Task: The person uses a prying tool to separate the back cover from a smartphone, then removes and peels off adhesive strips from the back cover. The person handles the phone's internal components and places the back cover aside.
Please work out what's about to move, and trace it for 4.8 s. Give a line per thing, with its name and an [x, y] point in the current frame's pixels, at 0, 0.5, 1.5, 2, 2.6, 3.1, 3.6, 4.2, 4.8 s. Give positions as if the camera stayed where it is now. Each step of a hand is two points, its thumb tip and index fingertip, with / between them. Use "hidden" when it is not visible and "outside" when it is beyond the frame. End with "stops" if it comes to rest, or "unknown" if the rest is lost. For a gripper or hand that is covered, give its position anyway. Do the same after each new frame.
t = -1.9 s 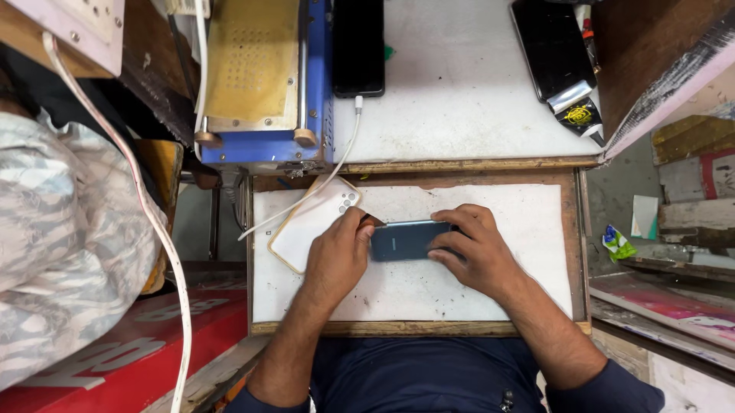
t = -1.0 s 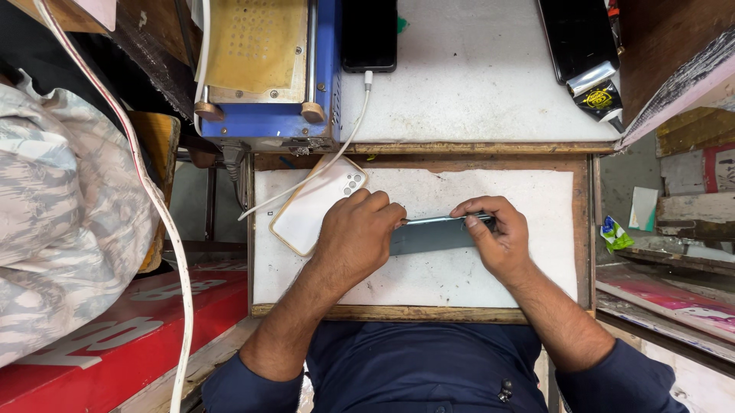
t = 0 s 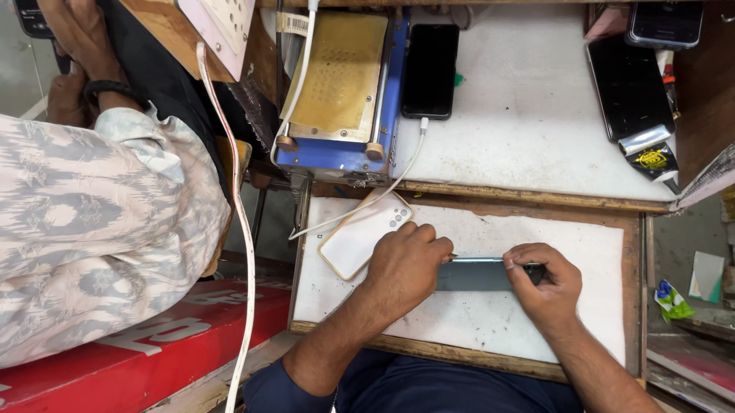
thin orange and black prying card: [449, 257] [447, 259] [454, 261] [456, 259] [465, 254] [458, 259] [430, 256] [426, 256] [424, 260]
left hand: [445, 258]/[445, 256] [444, 260]/[444, 260] [451, 264]/[451, 261] [453, 261]/[453, 259] [467, 251]/[469, 247] [457, 257]/[456, 258] [429, 255]/[428, 252] [426, 257]/[424, 251] [424, 252]/[432, 232]
right hand: [509, 263]/[514, 262] [510, 262]/[513, 257] [515, 262]/[517, 256] [517, 260]/[518, 254] [519, 256]/[519, 249] [523, 252]/[521, 246] [526, 247]/[524, 242] [515, 248]/[514, 240] [465, 282]/[468, 248]

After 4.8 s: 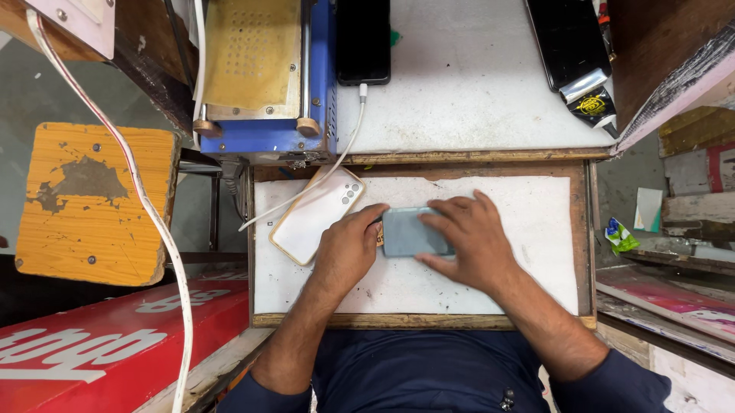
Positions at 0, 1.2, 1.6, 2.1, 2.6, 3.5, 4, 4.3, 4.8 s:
teal smartphone body: [434, 231] [430, 221] [430, 222] [434, 220] [458, 218] [445, 218] [439, 216] [441, 213] [436, 211]
blue-grey phone back cover: [434, 231] [430, 221] [430, 222] [434, 222] [456, 226] [448, 221] [437, 229] [440, 228] [432, 230]
thin orange and black prying card: [379, 234] [395, 241] [403, 240] [389, 216] [422, 231] [407, 228] [398, 226] [402, 237] [390, 241]
left hand: [378, 226]/[384, 205] [393, 233]/[381, 204] [400, 237]/[376, 192] [400, 218]/[395, 179] [421, 237]/[419, 228] [429, 238]/[431, 231] [391, 238]/[391, 228] [403, 241]/[403, 233] [388, 247]/[389, 236]
right hand: [423, 251]/[421, 216] [421, 246]/[424, 205] [420, 247]/[421, 198] [432, 209]/[446, 162] [486, 188]/[487, 195] [482, 207]/[480, 210] [480, 210]/[472, 205] [479, 212]/[471, 204] [479, 213]/[467, 201]

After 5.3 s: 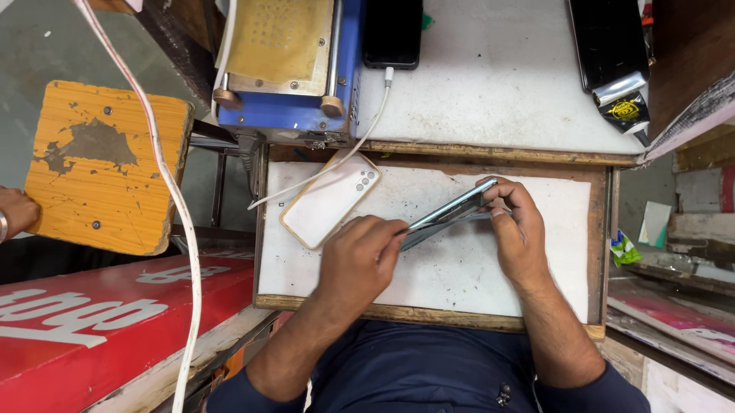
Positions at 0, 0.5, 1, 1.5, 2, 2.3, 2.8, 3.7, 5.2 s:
teal smartphone body: [450, 206] [444, 210] [442, 211] [462, 218] [463, 219] [467, 223] [466, 221] [465, 221] [460, 212]
blue-grey phone back cover: [446, 225] [442, 227] [440, 228] [458, 230] [460, 230] [463, 233] [463, 234] [462, 237] [467, 248]
thin orange and black prying card: [394, 237] [383, 241] [381, 244] [413, 241] [405, 247] [394, 247] [402, 244] [400, 253] [335, 203]
left hand: [401, 237]/[403, 225] [372, 247]/[381, 233] [378, 250]/[380, 241] [405, 245]/[414, 233] [395, 250]/[401, 239] [394, 248]/[393, 240] [400, 249]/[394, 247] [386, 257]/[389, 252] [320, 210]/[303, 181]
right hand: [496, 211]/[485, 196] [497, 216]/[484, 197] [495, 216]/[484, 197] [466, 227]/[472, 228] [467, 229]/[468, 232] [471, 232]/[472, 234] [469, 233]/[468, 234] [472, 241]/[467, 236] [471, 261]/[458, 212]

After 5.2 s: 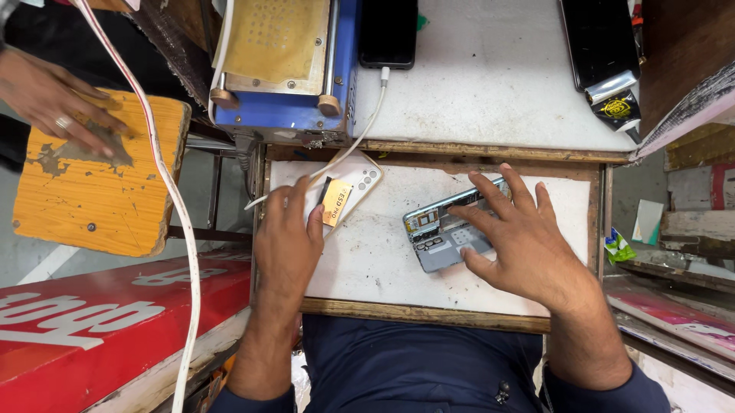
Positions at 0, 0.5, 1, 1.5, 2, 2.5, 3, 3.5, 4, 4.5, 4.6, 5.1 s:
teal smartphone body: [457, 210] [456, 206] [459, 212] [473, 220] [477, 230] [503, 186] [487, 192] [493, 200] [505, 201] stops
blue-grey phone back cover: [464, 245] [460, 244] [407, 222] [421, 216] [417, 226] [404, 210] [416, 192] [416, 195] [436, 201] [420, 180] [408, 180] [405, 182]
left hand: [319, 209]/[301, 181] [443, 267]/[437, 242] [411, 218]/[398, 183] [422, 210]/[431, 187] [412, 221]/[427, 195] [404, 206]/[408, 183] [418, 187]/[422, 173] [417, 192]/[421, 177] [438, 232]/[445, 188] [403, 195]/[430, 172] [393, 184]/[423, 167] [373, 175]/[423, 164]
right hand: [468, 258]/[454, 210] [459, 244]/[463, 192] [465, 221]/[455, 201] [482, 213]/[460, 198] [488, 219]/[464, 210] [509, 194]/[515, 157] [497, 192]/[507, 156] [497, 187]/[497, 172] [447, 206]/[444, 202] [443, 215]/[446, 217] [451, 219]/[452, 221] [446, 180]/[449, 155]

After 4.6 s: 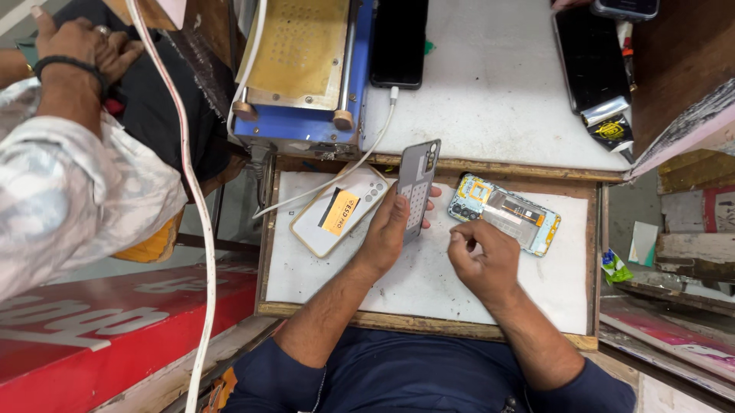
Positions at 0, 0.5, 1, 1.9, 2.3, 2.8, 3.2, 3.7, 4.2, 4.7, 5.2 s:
blue-grey phone back cover: [416, 193] [412, 194] [442, 199] [443, 197] [446, 206] [403, 183] [386, 177] [427, 207] [443, 211] [397, 187] [427, 213]
left hand: [402, 195]/[429, 181] [383, 187]/[430, 178] [431, 223]/[439, 191] [429, 220]/[440, 195] [440, 228]/[441, 193] [383, 190]/[408, 167] [356, 171]/[401, 161] [412, 208]/[435, 192] [439, 239]/[443, 204] [372, 186]/[406, 168] [417, 223]/[437, 199]
right hand: [455, 231]/[456, 233] [452, 193]/[455, 170] [457, 187]/[462, 185] [460, 181]/[459, 174] [465, 187]/[472, 190] [443, 218]/[442, 217] [414, 286]/[421, 289] [458, 192]/[458, 176] [468, 190]/[467, 190] [432, 237]/[435, 241] [464, 187]/[462, 179]

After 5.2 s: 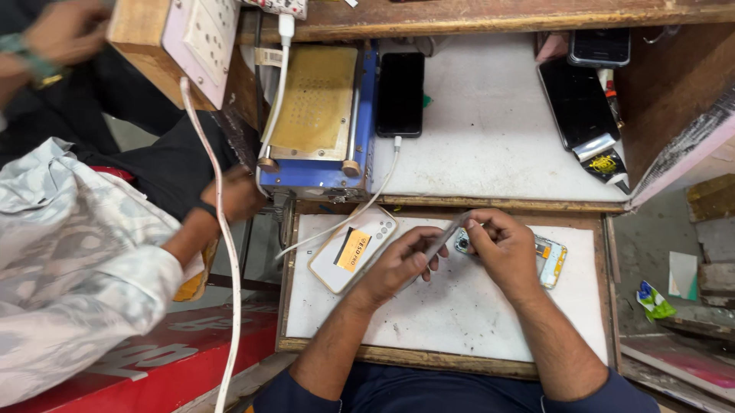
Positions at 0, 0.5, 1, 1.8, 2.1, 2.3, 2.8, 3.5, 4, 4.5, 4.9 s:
blue-grey phone back cover: [434, 249] [449, 250] [431, 233] [386, 223] [386, 225] [392, 230] [403, 234] [398, 230] [397, 229] [387, 229] [393, 237]
left hand: [422, 259]/[443, 235] [446, 278]/[449, 238] [419, 259]/[433, 228] [353, 223]/[409, 209] [353, 234]/[413, 215] [367, 247]/[414, 218] [382, 250]/[413, 214] [376, 243]/[415, 217] [373, 240]/[411, 216] [371, 246]/[408, 215] [410, 245]/[409, 209]
right hand: [469, 223]/[466, 216] [477, 222]/[475, 223] [503, 219]/[497, 222] [424, 269]/[422, 261] [426, 262]/[420, 261] [423, 264]/[425, 262] [428, 260]/[429, 254] [429, 260]/[431, 256] [428, 260]/[429, 255] [436, 254]/[427, 260] [450, 237]/[441, 248]

